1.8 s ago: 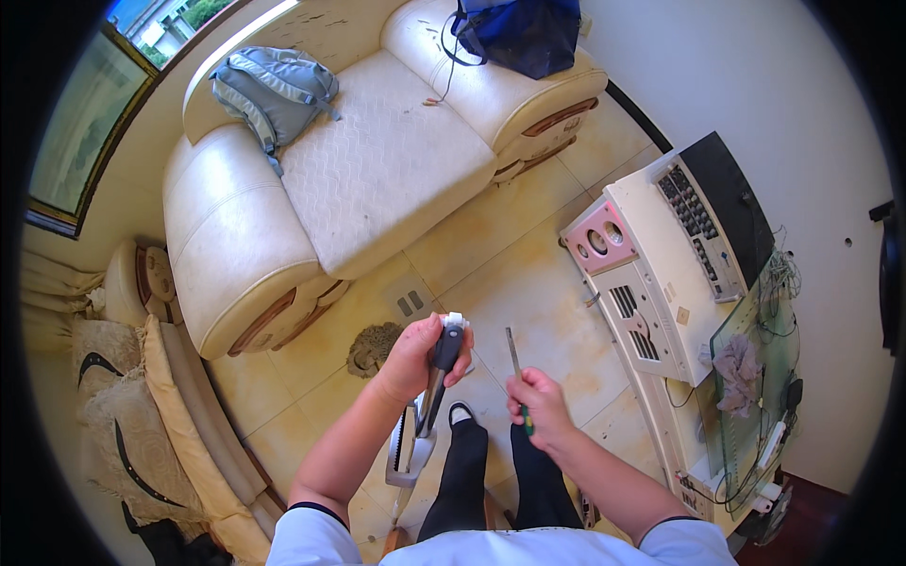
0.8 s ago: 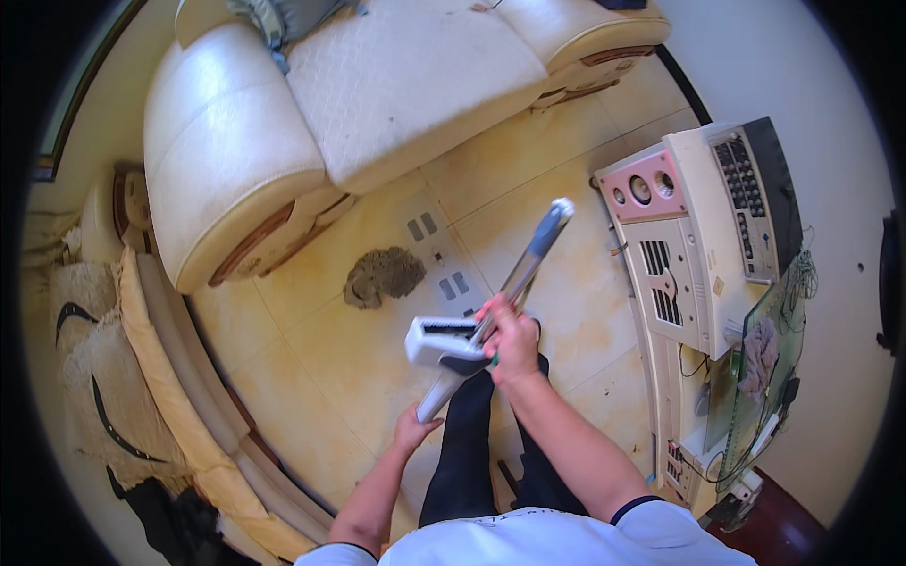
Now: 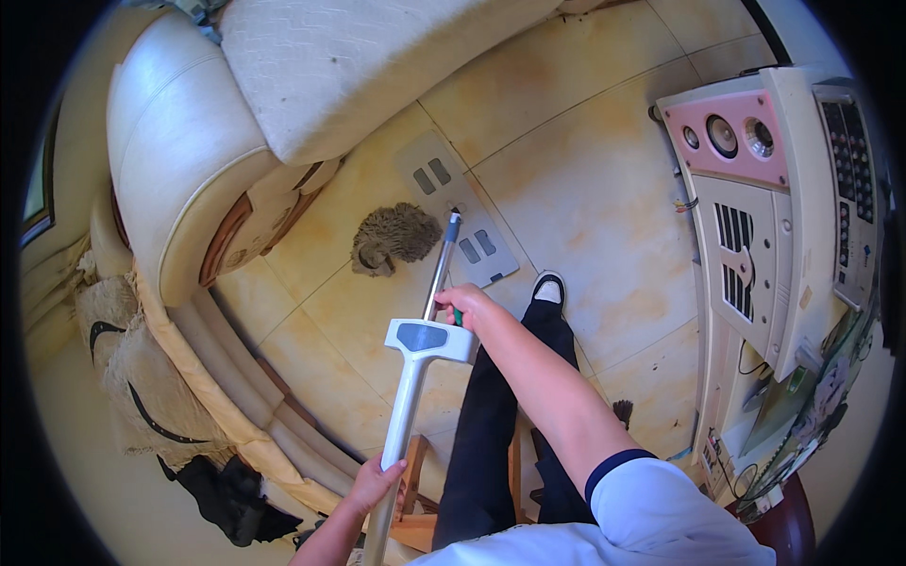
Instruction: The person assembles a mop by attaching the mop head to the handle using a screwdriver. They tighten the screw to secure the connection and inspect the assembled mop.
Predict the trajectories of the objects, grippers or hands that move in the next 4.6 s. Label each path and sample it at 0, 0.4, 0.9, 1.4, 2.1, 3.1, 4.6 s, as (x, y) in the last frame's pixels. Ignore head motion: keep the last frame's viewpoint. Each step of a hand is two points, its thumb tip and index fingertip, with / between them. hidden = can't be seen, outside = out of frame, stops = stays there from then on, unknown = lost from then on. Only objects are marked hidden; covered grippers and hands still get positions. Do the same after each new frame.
metal mop handle with white wringer: (420, 351) (411, 321) (414, 317) (397, 304) (396, 288) (386, 279) (386, 271)
green-handled screwdriver-like tool: (456, 307) (438, 284) (441, 286) (426, 275) (429, 266) (424, 252) (428, 245)
left hand: (404, 461)/(401, 461) (394, 421)/(391, 428) (392, 410)/(388, 420) (347, 395)/(348, 410) (323, 368)/(325, 394) (299, 345)/(297, 375) (291, 335)/(289, 363)
right hand: (432, 296)/(434, 300) (420, 275)/(423, 278) (424, 274)/(428, 278) (410, 267)/(414, 270) (412, 258)/(415, 262) (405, 253)/(408, 256) (406, 247)/(408, 251)

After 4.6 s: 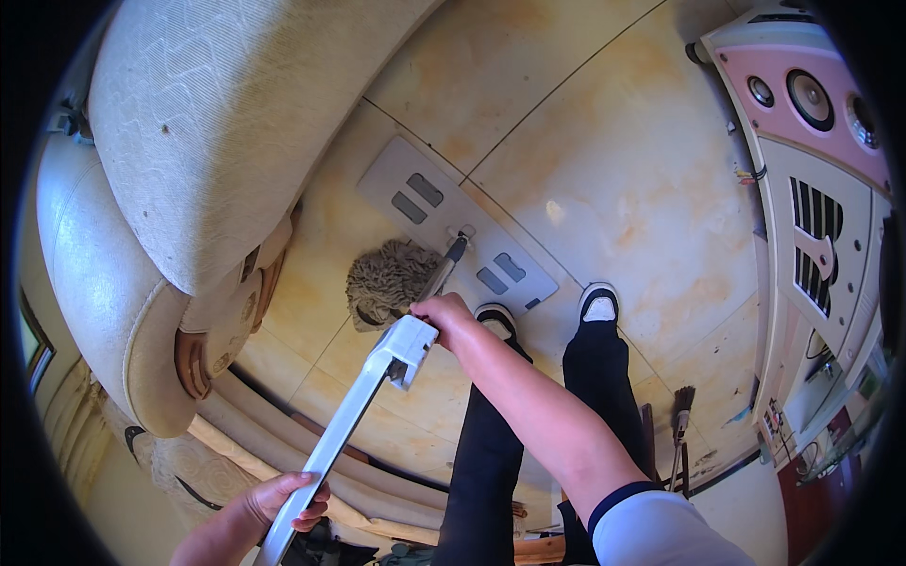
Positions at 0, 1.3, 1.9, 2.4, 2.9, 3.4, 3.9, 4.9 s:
metal mop handle with white wringer: (391, 355) (415, 347) (409, 351) (388, 349) (383, 347) (413, 343) (419, 339) (397, 343)
green-handled screwdriver-like tool: (436, 294) (445, 274) (471, 269) (470, 267) (469, 263) (465, 260) (448, 269) (473, 267)
left hand: (304, 473)/(314, 501) (345, 504)/(359, 538) (338, 501)/(359, 536) (315, 486)/(338, 510) (312, 485)/(321, 502) (351, 504)/(354, 530) (355, 498)/(365, 525) (325, 494)/(337, 522)
right hand: (409, 304)/(412, 308) (413, 283)/(422, 297) (469, 276)/(470, 283) (477, 273)/(473, 274) (479, 270)/(476, 268) (475, 270)/(471, 270) (456, 277)/(454, 279) (477, 271)/(475, 278)

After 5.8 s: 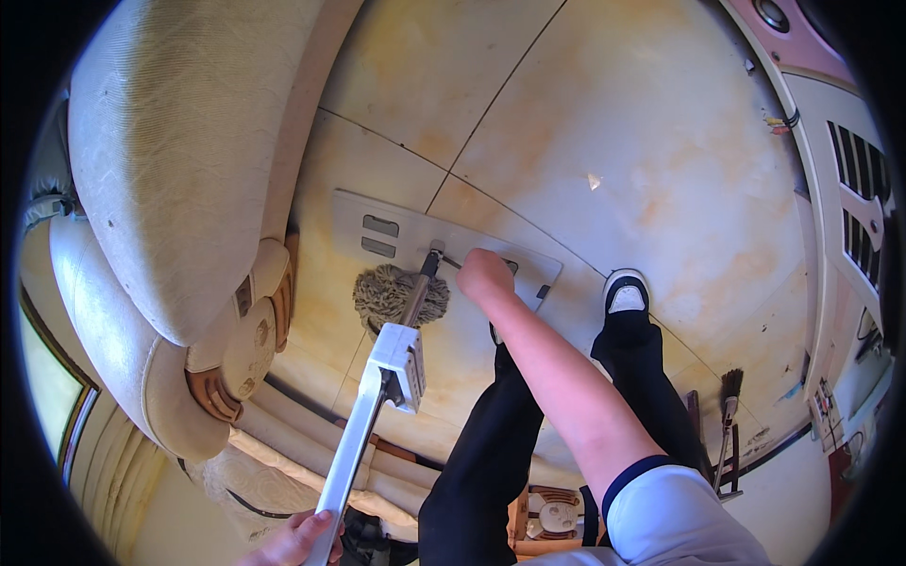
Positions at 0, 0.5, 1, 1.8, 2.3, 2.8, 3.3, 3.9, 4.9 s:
metal mop handle with white wringer: (384, 368) (398, 360) (408, 350) (394, 387) (402, 391) (400, 390) (393, 411) (400, 406) (392, 408)
green-handled screwdriver-like tool: (459, 266) (461, 270) (454, 275) (440, 421) (489, 401) (433, 310) (421, 320) (437, 306) (420, 315)
left hand: (319, 507)/(336, 528) (335, 518)/(356, 540) (353, 515)/(378, 544) outside outside outside outside outside outside
right hand: (471, 274)/(471, 273) (471, 278)/(470, 277) (460, 285)/(460, 287) (398, 439)/(418, 436) (464, 408)/(471, 426) (417, 324)/(418, 327) (398, 333)/(401, 342) (409, 321)/(422, 328) (401, 331)/(412, 336)

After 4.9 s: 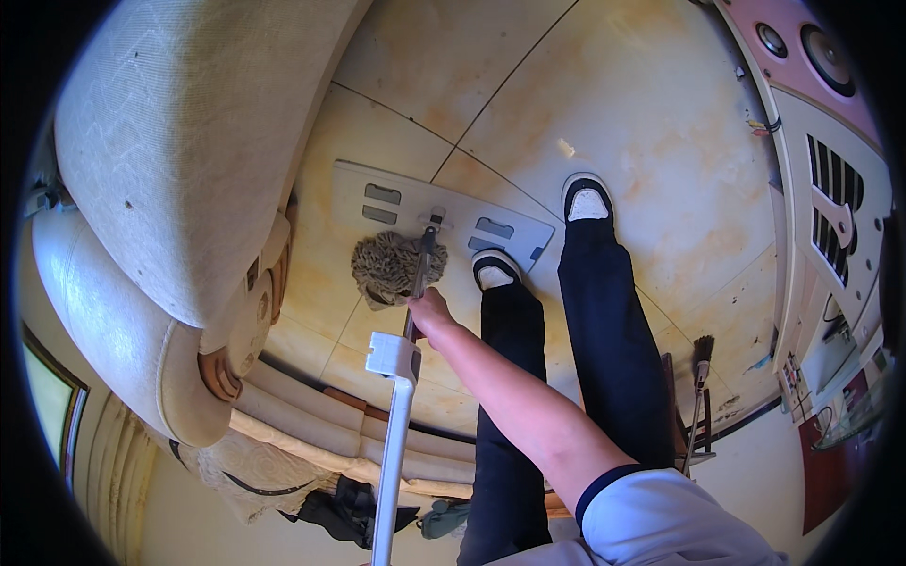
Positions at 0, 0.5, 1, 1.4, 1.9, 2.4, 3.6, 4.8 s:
metal mop handle with white wringer: (402, 371) (405, 371) (417, 363) (418, 361) (418, 360) (421, 355) (416, 354) (467, 312)
green-handled screwdriver-like tool: (422, 280) (425, 279) (436, 276) (439, 276) (440, 275) (439, 270) (440, 269) (495, 236)
left hand: outside outside outside outside outside outside outside (405, 466)/(396, 455)
right hand: (405, 296)/(414, 300) (407, 295)/(416, 298) (419, 289)/(428, 293) (421, 289)/(426, 293) (424, 288)/(432, 294) (421, 284)/(433, 289) (424, 284)/(436, 286) (477, 243)/(480, 240)

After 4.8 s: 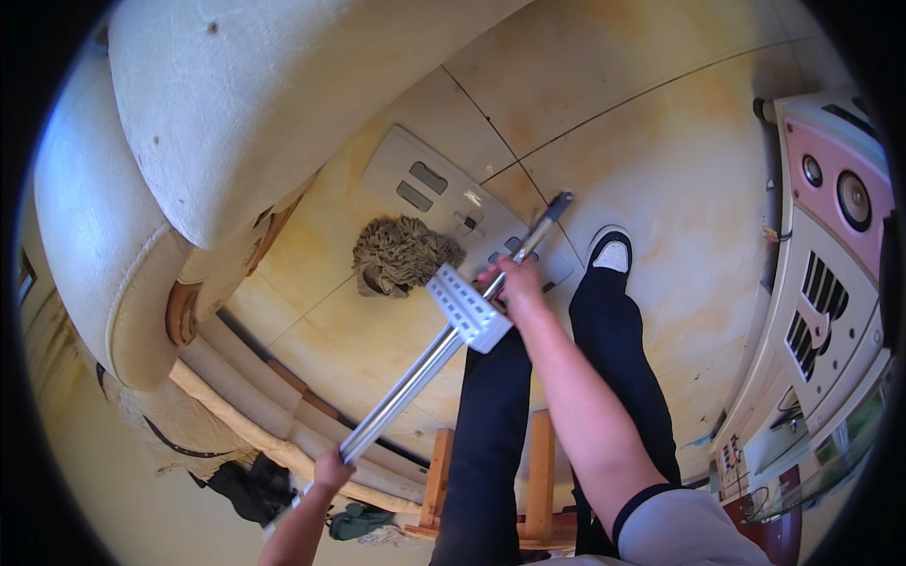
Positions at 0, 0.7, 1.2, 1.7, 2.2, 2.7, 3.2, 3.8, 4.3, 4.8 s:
metal mop handle with white wringer: (460, 323) (360, 306) (409, 281) (409, 279) (431, 277) outside stops
green-handled screwdriver-like tool: (518, 256) (582, 255) (590, 260) (580, 260) (581, 286) (637, 180) (721, 161) (844, 315) hidden (837, 299)
flat white mop head plate: (469, 221) (469, 221) (487, 205) (506, 183) (560, 158) (590, 152) (662, 99) (795, 223) (825, 348) (785, 355)
left hand: (352, 466)/(344, 452) (476, 249)/(454, 256) (473, 206)/(445, 225) (477, 177)/(461, 191) (550, 180)/(511, 169) (568, 166)/(545, 154) (658, 110)/(592, 65) (773, 238)/(688, 159) (804, 321)/(694, 232) (758, 336)/(675, 265)
right hand: (499, 258)/(502, 257) (555, 262)/(563, 252) (569, 271)/(571, 254) (557, 272)/(556, 254) (563, 274)/(557, 272) (619, 182)/(619, 171) (697, 140)/(690, 129) (811, 300)/(801, 288) (844, 391)/(839, 366) (794, 346)/(783, 323)

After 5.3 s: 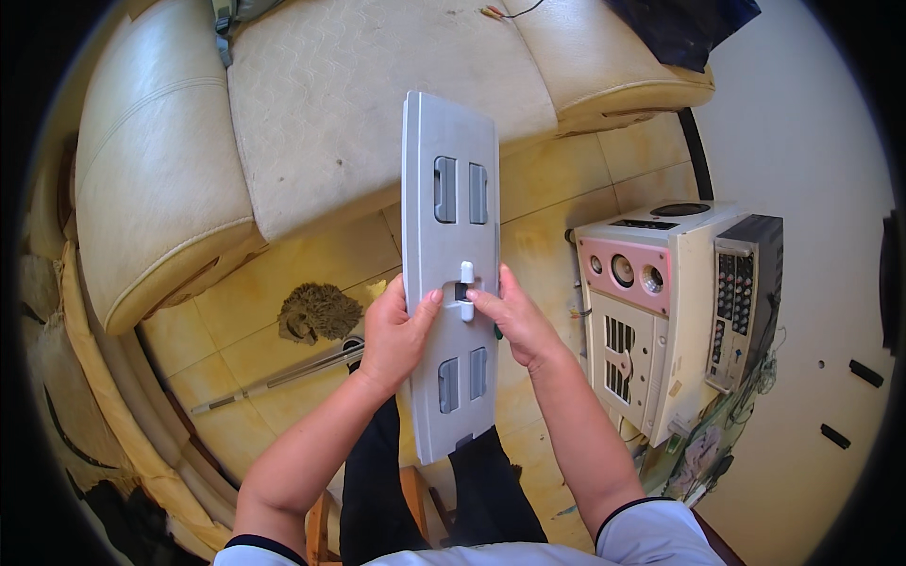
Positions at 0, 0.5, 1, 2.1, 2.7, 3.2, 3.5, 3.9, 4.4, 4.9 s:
green-handled screwdriver-like tool: (516, 278) (493, 268) (504, 311) (533, 267) (529, 279) (522, 248) (506, 277) (460, 293) (443, 288) (430, 294)
flat white mop head plate: (462, 291) (451, 298) (437, 300) (463, 319) (467, 321) (431, 310) (408, 310) (404, 319) (396, 322) (391, 325)
left hand: (437, 292)/(436, 280) (419, 298)/(422, 289) (398, 262)/(399, 294) (428, 280)/(418, 314) (449, 311)/(428, 303) (426, 302)/(435, 310) (431, 312)/(457, 331) (429, 328)/(426, 353) (428, 339)/(419, 356) (424, 340)/(416, 358)
right hand: (470, 291)/(478, 266) (455, 296)/(472, 282) (508, 256)/(497, 263) (522, 227)/(511, 241) (515, 251)/(513, 260) (503, 225)/(490, 229) (475, 279)/(475, 277) (436, 312)/(440, 311) (435, 310)/(439, 306) (431, 308)/(429, 311)

